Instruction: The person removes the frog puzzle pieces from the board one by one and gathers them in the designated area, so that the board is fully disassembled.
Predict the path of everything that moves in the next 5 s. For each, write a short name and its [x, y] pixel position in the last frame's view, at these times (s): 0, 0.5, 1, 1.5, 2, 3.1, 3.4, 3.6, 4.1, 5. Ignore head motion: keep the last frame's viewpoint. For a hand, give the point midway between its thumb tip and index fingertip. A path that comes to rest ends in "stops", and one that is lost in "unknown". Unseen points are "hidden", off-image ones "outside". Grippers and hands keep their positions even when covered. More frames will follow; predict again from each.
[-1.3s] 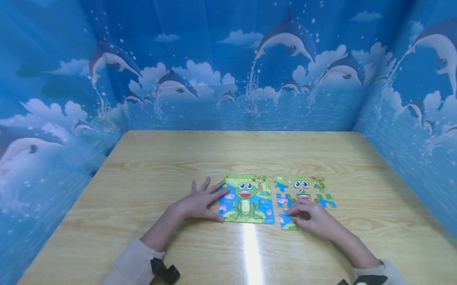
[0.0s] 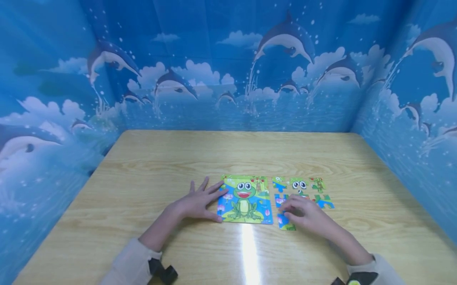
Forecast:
puzzle piece with frog belly and legs: [244, 214] [244, 214] [244, 214] [244, 213] [244, 212] [245, 209] [249, 208] [255, 208] [284, 208] [308, 221]
right hand: [282, 214] [255, 207] [247, 209] [248, 208] [248, 209] [249, 206] [254, 205] [262, 205] [289, 208] [314, 221]

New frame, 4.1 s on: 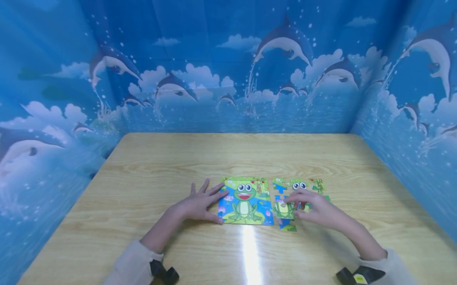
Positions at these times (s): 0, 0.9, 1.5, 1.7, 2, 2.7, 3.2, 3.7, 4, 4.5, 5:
puzzle piece with frog belly and legs: [283, 209] [309, 221] [311, 222] [311, 222] [310, 222] [310, 222] [309, 225] stops
right hand: [289, 209] [314, 222] [315, 222] [315, 222] [315, 222] [315, 222] [313, 219] [284, 207] [264, 207] [260, 212] [260, 208]

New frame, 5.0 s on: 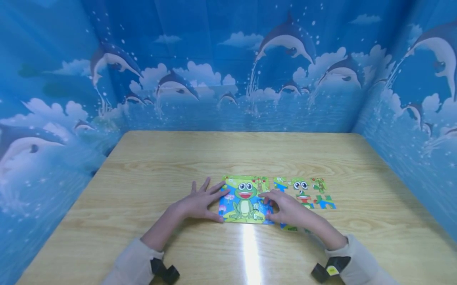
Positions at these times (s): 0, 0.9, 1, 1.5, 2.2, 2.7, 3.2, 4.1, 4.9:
blue corner puzzle piece with pink bud: [264, 215] [264, 215] [264, 214] [263, 211] [286, 205] [309, 212] [326, 216] [337, 222] [336, 222]
right hand: [261, 207] [261, 208] [261, 207] [263, 201] [288, 196] [309, 200] [325, 205] [336, 211] [334, 211]

